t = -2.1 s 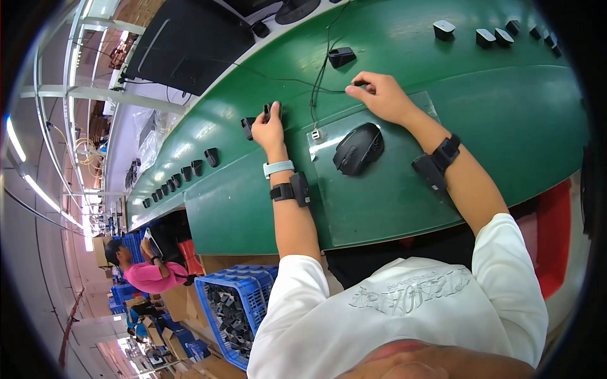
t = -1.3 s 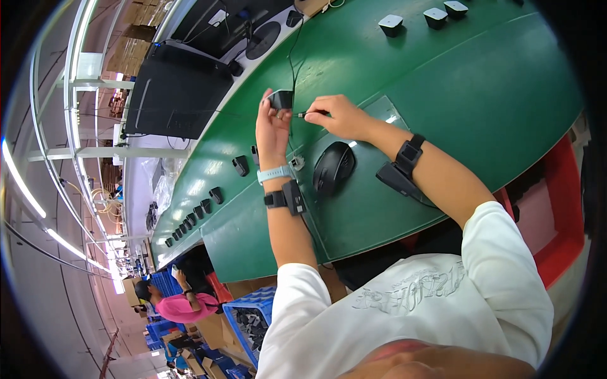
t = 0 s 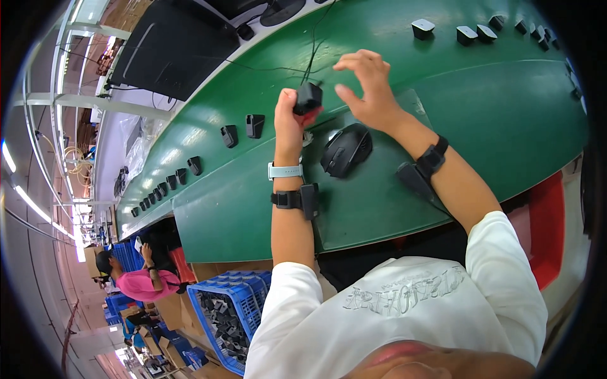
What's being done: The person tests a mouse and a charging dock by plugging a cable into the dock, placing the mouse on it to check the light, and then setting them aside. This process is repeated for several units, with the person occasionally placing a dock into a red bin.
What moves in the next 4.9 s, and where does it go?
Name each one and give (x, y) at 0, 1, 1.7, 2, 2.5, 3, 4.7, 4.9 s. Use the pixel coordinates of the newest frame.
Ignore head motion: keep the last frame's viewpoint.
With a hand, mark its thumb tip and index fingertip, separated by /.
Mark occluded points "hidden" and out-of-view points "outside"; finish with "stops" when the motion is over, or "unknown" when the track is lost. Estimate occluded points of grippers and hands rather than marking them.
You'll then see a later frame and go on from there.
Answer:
black wireless mouse: (346, 150) (330, 77) (322, 88) (326, 84) (328, 86) (326, 85) (338, 75) (335, 103)
black charging dock: (307, 98) (315, 92) (317, 108) (322, 105) (321, 106) (318, 106) (311, 95) (282, 93)
left hand: (285, 91)/(299, 94) (323, 101)/(305, 80) (328, 107)/(320, 88) (330, 108)/(318, 84) (327, 111)/(316, 87) (325, 110)/(316, 87) (311, 111)/(306, 88) (275, 99)/(276, 87)
right hand: (345, 93)/(339, 77) (338, 98)/(335, 58) (336, 107)/(328, 69) (337, 106)/(334, 66) (337, 107)/(336, 67) (335, 109)/(332, 68) (331, 104)/(332, 65) (331, 122)/(318, 98)

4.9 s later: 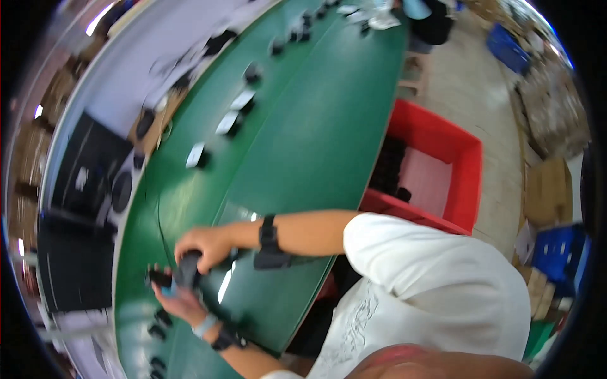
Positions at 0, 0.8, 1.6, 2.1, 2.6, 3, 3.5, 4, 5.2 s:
black wireless mouse: (189, 268) (226, 276) stops
black charging dock: (159, 279) (181, 277) (188, 271) (191, 269) (188, 268) (188, 269) (187, 266) (182, 266) (158, 295)
thin black charging cable: hidden (167, 248) (170, 250) (171, 251) (171, 254) (173, 256) (173, 258) (168, 258) (175, 239)
left hand: (160, 282)/(155, 271) (174, 281)/(170, 269) (188, 272)/(187, 267) (189, 271)/(187, 268) (188, 270)/(187, 266) (188, 269)/(186, 265) (190, 270)/(187, 265) (193, 268)/(175, 259) (162, 286)/(151, 299)
right hand: (205, 274)/(183, 264) (192, 263)/(189, 254) (200, 262)/(199, 257) (202, 264)/(197, 257) (200, 262)/(197, 256) (200, 261)/(196, 255) (199, 259)/(197, 254) (191, 255)/(193, 250) (189, 233)/(191, 227)

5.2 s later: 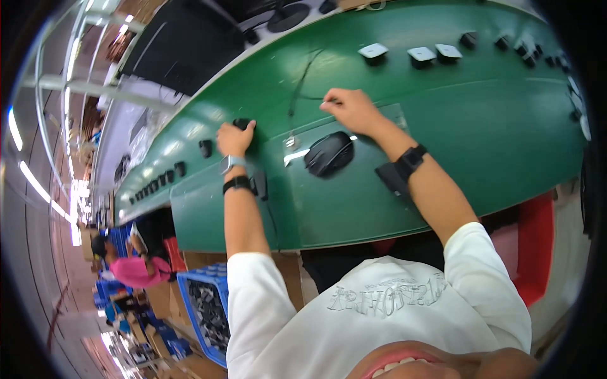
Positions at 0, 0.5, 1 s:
black charging dock: (374, 54) (359, 60) (295, 77)
thin black charging cable: (311, 98) (312, 89) (313, 81)
left hand: (250, 121)/(229, 123) (367, 60)/(355, 41) (303, 84)/(296, 59)
right hand: (325, 104)/(330, 101) (311, 126)/(312, 115) (318, 91)/(320, 92)

